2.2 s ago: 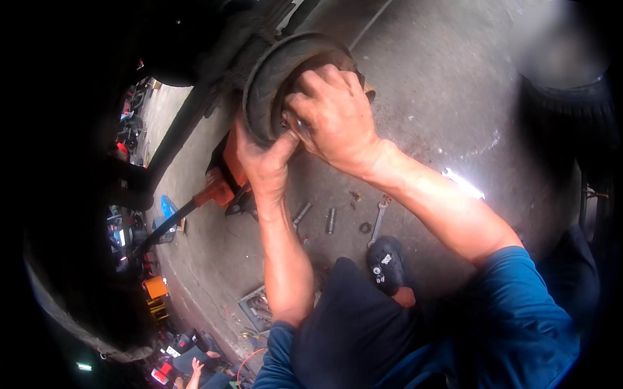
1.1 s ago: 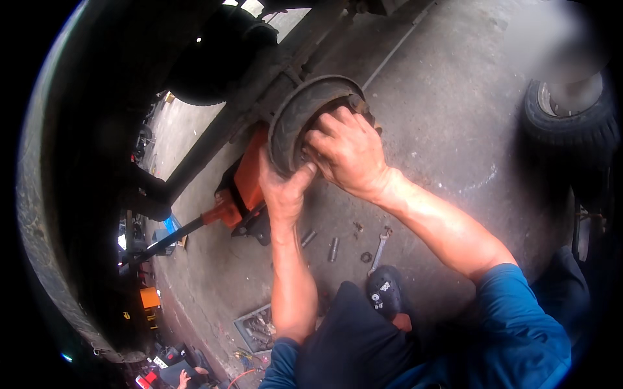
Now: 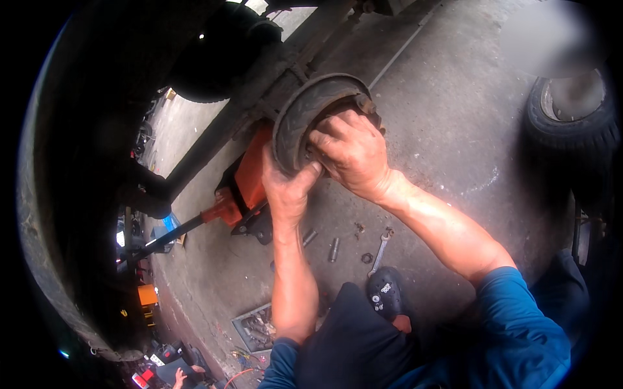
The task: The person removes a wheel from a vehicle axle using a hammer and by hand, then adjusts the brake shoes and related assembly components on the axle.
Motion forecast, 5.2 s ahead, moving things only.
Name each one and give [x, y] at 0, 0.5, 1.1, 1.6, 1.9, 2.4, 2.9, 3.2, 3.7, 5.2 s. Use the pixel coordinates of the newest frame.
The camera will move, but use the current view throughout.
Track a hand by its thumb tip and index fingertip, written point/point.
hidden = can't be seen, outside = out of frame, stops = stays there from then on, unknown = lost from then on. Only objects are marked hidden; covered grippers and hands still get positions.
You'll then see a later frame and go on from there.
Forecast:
curved brake shoe: [295, 122] [296, 123] [296, 121] [293, 122] [288, 116] [281, 106] [285, 101] [280, 102] stops
left hand: [316, 161]/[293, 133] [316, 161]/[294, 134] [317, 161]/[293, 131] [315, 162]/[293, 134] [309, 163]/[285, 129] [314, 159]/[286, 122] [314, 157]/[285, 122] [311, 155]/[282, 124] stops
right hand: [321, 150]/[316, 138] [323, 149]/[318, 138] [324, 151]/[318, 136] [323, 154]/[316, 138] [318, 154]/[316, 143] [320, 150]/[326, 137] [311, 163]/[316, 143] [311, 161]/[308, 146] [308, 160]/[310, 148] [313, 167]/[313, 154]

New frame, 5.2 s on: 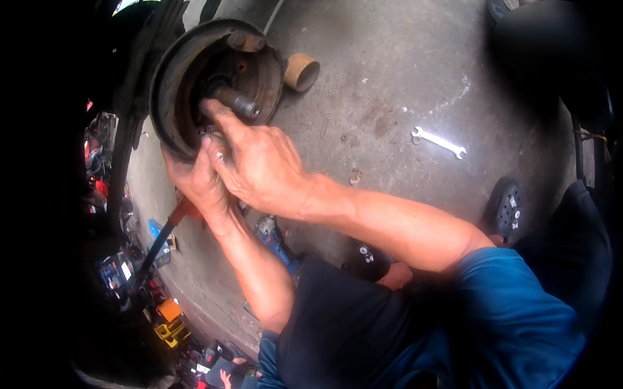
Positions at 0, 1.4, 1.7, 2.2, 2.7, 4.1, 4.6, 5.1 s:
coiled brake return spring: [207, 130] [203, 130] [220, 127] stops
left hand: [211, 128]/[182, 108] [212, 126]/[184, 104] [213, 127]/[179, 108] [309, 170]/[305, 168] [329, 173]/[318, 169] [302, 162]/[299, 159] [218, 125]/[188, 121] [202, 113]/[169, 108]
right hand: [217, 141]/[221, 123] [217, 143]/[220, 126] [296, 124]/[306, 119] [371, 136]/[372, 123] [353, 147]/[344, 135] [311, 160]/[315, 147] [280, 22]/[274, 26] [270, 32]/[263, 33]

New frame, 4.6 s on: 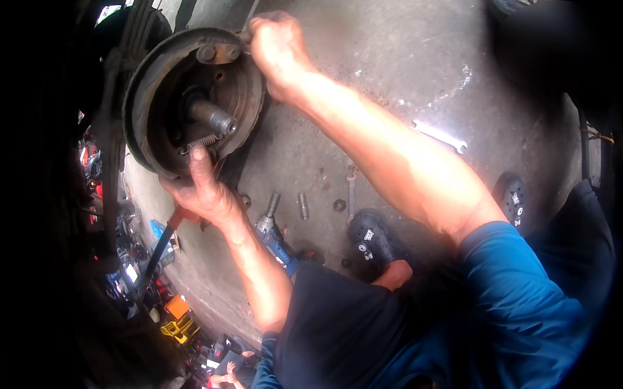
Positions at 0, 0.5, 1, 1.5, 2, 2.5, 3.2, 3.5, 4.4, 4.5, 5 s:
left hand: [196, 147]/[169, 139] [180, 133]/[148, 129] [178, 136]/[147, 136] [176, 145]/[147, 143] [174, 141]/[146, 137] [173, 136]/[147, 139] [193, 140]/[166, 153] [201, 138]/[178, 160] [226, 122]/[212, 121] stops
right hand: [255, 22]/[250, 26] [244, 34]/[239, 35] [233, 33]/[230, 33] [237, 43]/[225, 45] [236, 44]/[222, 46] [238, 25]/[232, 33] [199, 27]/[201, 36] [189, 30]/[193, 36] [193, 27]/[196, 36] [195, 30]/[196, 40] [200, 57]/[199, 69]

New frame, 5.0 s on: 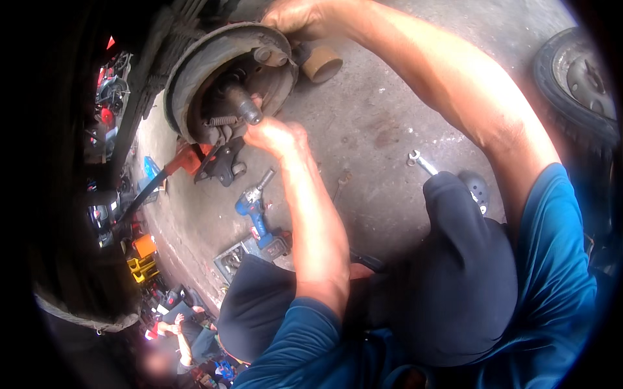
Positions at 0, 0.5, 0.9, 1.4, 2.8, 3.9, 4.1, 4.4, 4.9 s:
left hand: [255, 100]/[242, 95] [254, 104]/[245, 95] [260, 101]/[254, 93] [247, 102]/[255, 91] [253, 99]/[217, 97] [351, 148]/[341, 139] [337, 134]/[329, 132] [323, 119]/[315, 119] [315, 140]/[314, 130]
right hand: [254, 37]/[249, 46] [262, 62]/[255, 66] [267, 60]/[259, 62] [262, 55]/[255, 61] [274, 81]/[256, 62] [279, 85]/[258, 64] [275, 87]/[253, 66] [299, 78]/[302, 52] [315, 132]/[308, 128]

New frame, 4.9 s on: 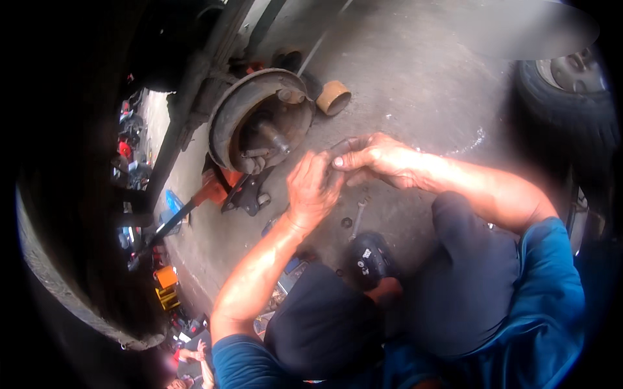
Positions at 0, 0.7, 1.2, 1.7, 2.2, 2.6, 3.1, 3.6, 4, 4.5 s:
left hand: [336, 168]/[335, 159] [251, 193]/[239, 188] [256, 200]/[244, 195] [278, 190]/[267, 185] [288, 186]/[280, 183] [294, 183]/[288, 178] [299, 186]/[293, 182] [299, 185]/[294, 180] [299, 184]/[294, 181] [264, 165]/[244, 161]
right hand: [337, 160]/[329, 157] [295, 119]/[301, 115] [300, 109]/[301, 108] [303, 101]/[297, 103] [304, 99]/[299, 102] [300, 104]/[301, 108] [303, 104]/[304, 108] [305, 100]/[311, 104] [303, 109]/[323, 96] [301, 109]/[304, 98]

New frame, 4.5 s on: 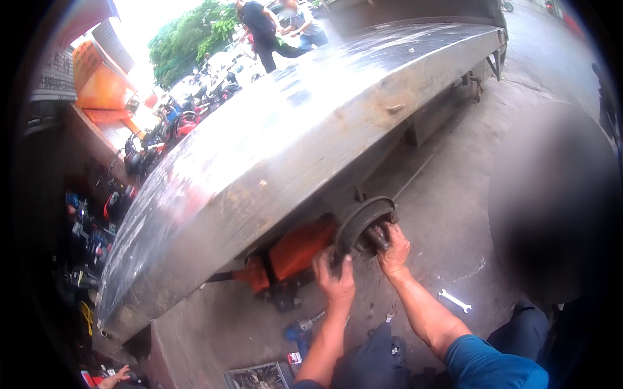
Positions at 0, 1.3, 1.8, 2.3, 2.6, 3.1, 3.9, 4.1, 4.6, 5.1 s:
left hand: [348, 259]/[335, 250] [378, 225]/[354, 218] [381, 223]/[357, 214] [379, 223]/[359, 215] [382, 223]/[358, 213] [380, 223]/[357, 215] [380, 223]/[357, 214] [380, 224]/[355, 217] [370, 226]/[342, 214] [370, 226]/[344, 215]
right hand: [379, 230]/[384, 223] [389, 233]/[392, 223] [394, 232]/[394, 219] [395, 230]/[396, 219] [394, 231]/[394, 219] [394, 231]/[394, 218] [390, 229]/[393, 218] [389, 230]/[392, 218] [384, 239]/[383, 222] [380, 233]/[386, 229]

